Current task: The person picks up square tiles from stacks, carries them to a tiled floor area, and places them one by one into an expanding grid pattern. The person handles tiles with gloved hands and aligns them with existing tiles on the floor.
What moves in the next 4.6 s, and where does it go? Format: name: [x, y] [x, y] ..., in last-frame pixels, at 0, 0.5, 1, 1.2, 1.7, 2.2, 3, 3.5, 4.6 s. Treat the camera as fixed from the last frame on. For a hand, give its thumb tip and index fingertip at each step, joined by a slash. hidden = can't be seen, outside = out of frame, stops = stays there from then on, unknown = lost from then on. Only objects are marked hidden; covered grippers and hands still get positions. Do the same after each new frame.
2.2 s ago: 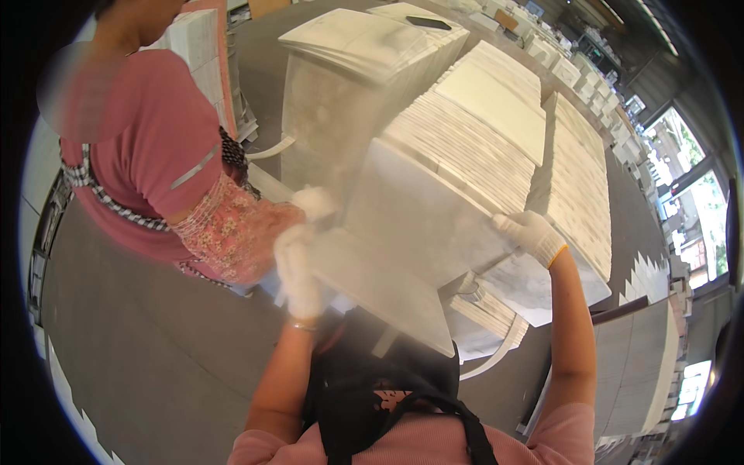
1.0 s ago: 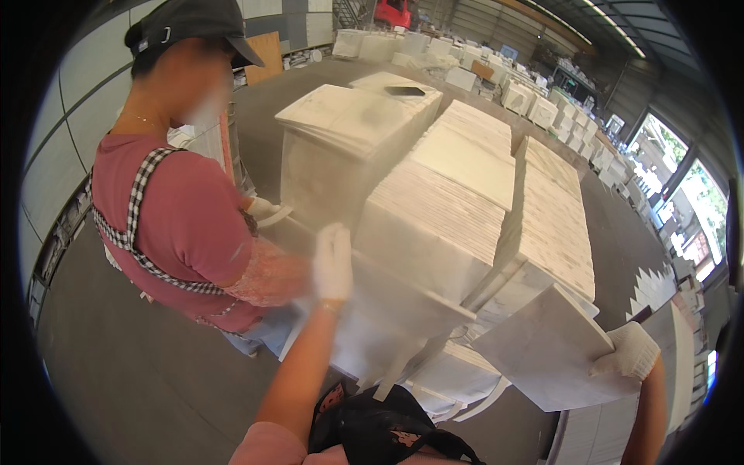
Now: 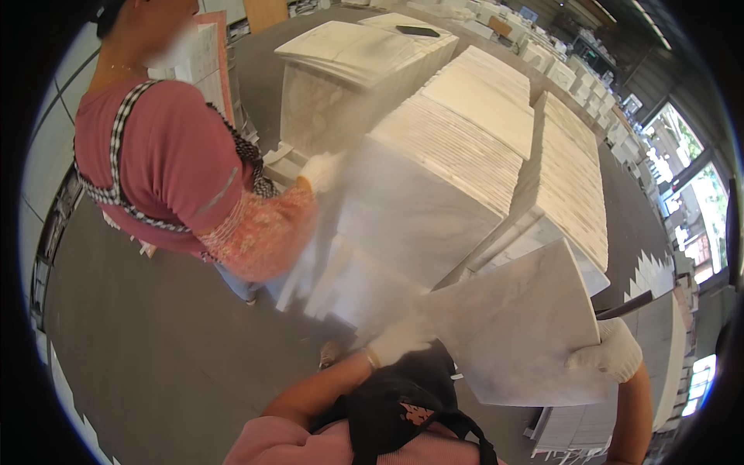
white marble tile with faint veins: [514, 331] [478, 309] [391, 301] [368, 316] [338, 338] [329, 349] [318, 354] [315, 357] [296, 352]
left hand: [424, 318]/[436, 321] [403, 298]/[408, 280] [306, 257]/[318, 249] [279, 280]/[289, 267] [243, 332]/[260, 318] [250, 355]/[262, 342] [257, 369]/[263, 361] [249, 368]/[260, 359] [222, 365]/[237, 358]
right hand: [568, 369]/[569, 344] [539, 324]/[531, 307] [471, 295]/[449, 295] [446, 292]/[424, 294] [401, 291]/[386, 292] [377, 296]/[366, 302] [352, 319]/[347, 317] [354, 340]/[347, 335] [349, 341]/[344, 332]

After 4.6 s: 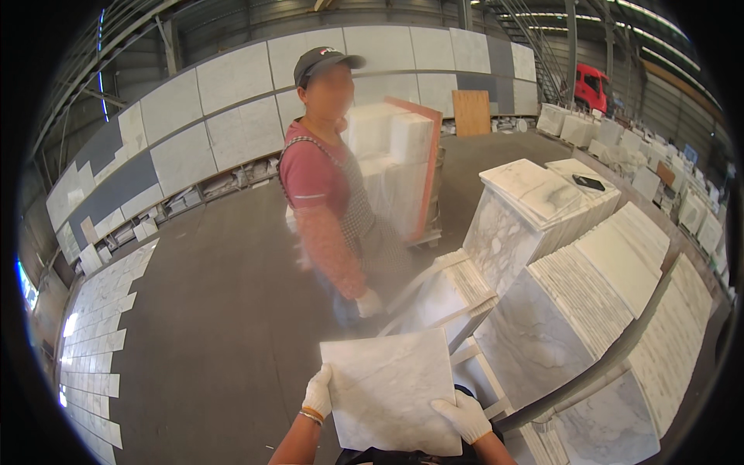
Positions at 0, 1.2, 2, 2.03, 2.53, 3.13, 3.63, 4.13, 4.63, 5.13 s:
white marble tile with faint veins: [389, 392] [370, 389] [384, 391] [384, 391] [368, 359] [354, 323] [358, 326] [348, 411] [290, 454] outside
left hand: [325, 364]/[339, 369] [303, 386]/[314, 386] [311, 368]/[326, 365] [312, 365]/[327, 364] [301, 330]/[316, 328] [301, 287]/[310, 293] [323, 284]/[324, 293] [281, 365]/[289, 372] [213, 420]/[230, 421] [178, 429]/[193, 427]
right hand: [435, 403]/[435, 399] [419, 386]/[421, 383] [430, 410]/[434, 401] [431, 410]/[435, 401] [411, 389]/[415, 378] [386, 365]/[389, 362] [404, 362]/[403, 364] [417, 431]/[416, 426] [363, 461]/[361, 451] outside

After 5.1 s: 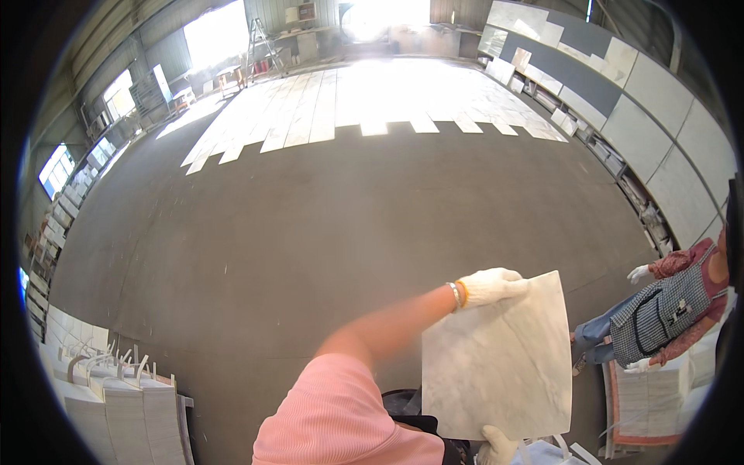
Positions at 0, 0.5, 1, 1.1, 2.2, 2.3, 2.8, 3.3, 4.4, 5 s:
white marble tile with faint veins: [498, 360] [511, 345] [523, 358] [523, 365] [483, 401] [487, 406] [483, 412] [479, 443] [452, 431] [386, 319]
left hand: [526, 286]/[518, 294] [527, 275]/[519, 286] [560, 293]/[543, 297] [561, 302]/[544, 305] [535, 373]/[522, 366] [541, 381]/[527, 375] [542, 392]/[528, 384] [544, 432]/[529, 423] [512, 409]/[506, 399] [413, 264]/[405, 269]
right hand: [491, 423]/[498, 413] [486, 415]/[513, 393] [521, 415]/[522, 403] [521, 420]/[518, 410] [442, 448]/[439, 441] [440, 454]/[441, 447] unknown

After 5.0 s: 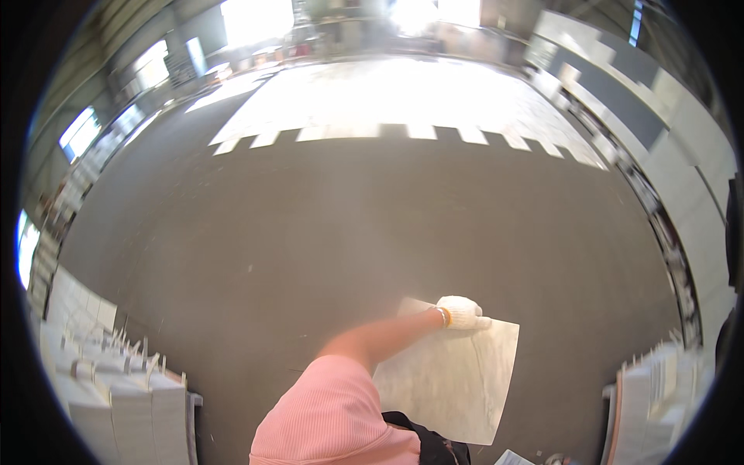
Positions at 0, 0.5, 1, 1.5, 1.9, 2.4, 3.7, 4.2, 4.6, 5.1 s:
white marble tile with faint veins: [448, 374] [386, 298] [348, 252] [306, 195] [276, 176] [237, 162] [191, 137] [184, 133] [186, 129] [187, 126]
blue-grey veined marble tile: [511, 459] [520, 347] [481, 252] [433, 222] [391, 190] [324, 137] [251, 120] [242, 124] [236, 119] [227, 127]
left hand: [487, 321]/[473, 321] [379, 245]/[370, 254] [323, 213]/[317, 229] [285, 167]/[281, 183] [247, 160]/[246, 173] [217, 148]/[217, 158] [179, 131]/[178, 138] [177, 125]/[176, 131] [180, 123]/[179, 128] [185, 120]/[184, 125]
right hand: outside [522, 386]/[526, 388] [491, 262]/[495, 260] [441, 232]/[446, 233] [397, 189]/[402, 193] [328, 137]/[333, 138] [254, 116]/[257, 118] [243, 122]/[246, 123] [237, 117]/[240, 118] [225, 127]/[229, 127]

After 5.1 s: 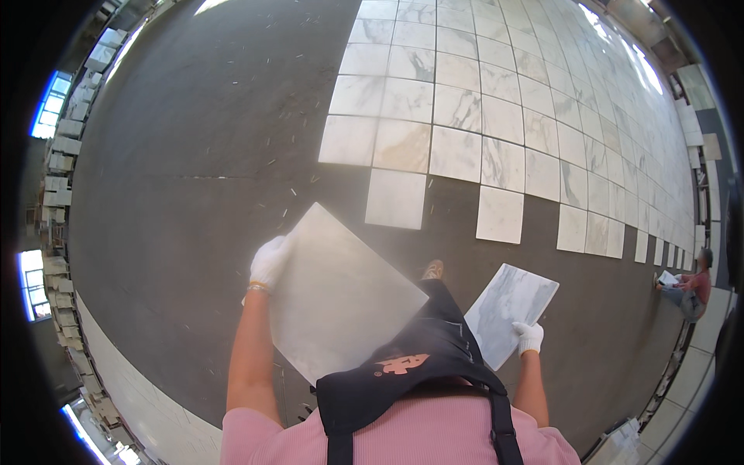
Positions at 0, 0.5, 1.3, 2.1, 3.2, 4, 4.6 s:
white marble tile with faint veins: [337, 293] [337, 276] [338, 286] [344, 292] [322, 307] [334, 266] [342, 213]
blue-grey veined marble tile: [509, 312] [494, 303] [491, 294] [478, 283] [446, 265] [449, 256] [449, 256]
left hand: [291, 237]/[290, 247] [296, 215]/[292, 224] [293, 219]/[293, 233] [309, 231]/[300, 241] [308, 258]/[298, 269] [284, 235]/[275, 235] [310, 211]/[307, 217]
right hand: [515, 324]/[519, 318] [495, 326]/[497, 319] [495, 307]/[500, 303] [482, 294]/[486, 289] [436, 280]/[449, 279] [373, 280]/[365, 274] [368, 221]/[370, 218]

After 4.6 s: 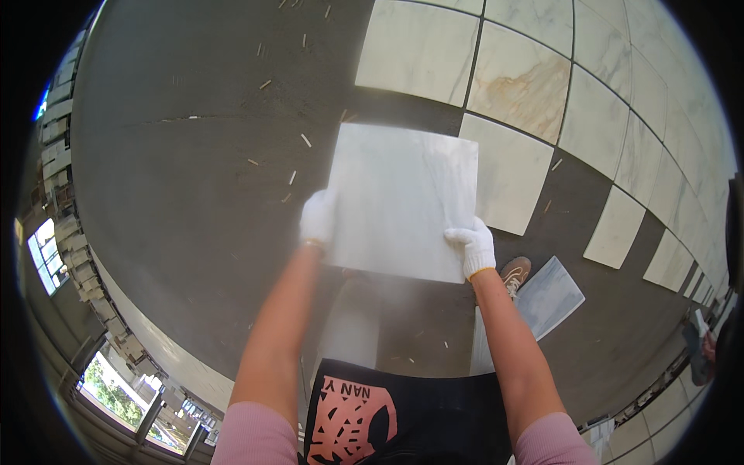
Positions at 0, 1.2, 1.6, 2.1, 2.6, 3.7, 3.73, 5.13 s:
white marble tile with faint veins: [401, 200] [399, 149] stops
left hand: [336, 190]/[330, 194] [349, 139]/[341, 148] [335, 136]/[330, 143] [354, 186]/[332, 166] [351, 185]/[329, 165] [351, 183]/[330, 166] [351, 183]/[330, 166] [354, 267]/[342, 252]
right hand: [451, 230]/[453, 217] [432, 174]/[448, 175] [432, 177]/[450, 178] [433, 181]/[446, 185] [437, 189]/[447, 185] [444, 191]/[446, 183] [444, 191]/[446, 183] [520, 335]/[531, 329]

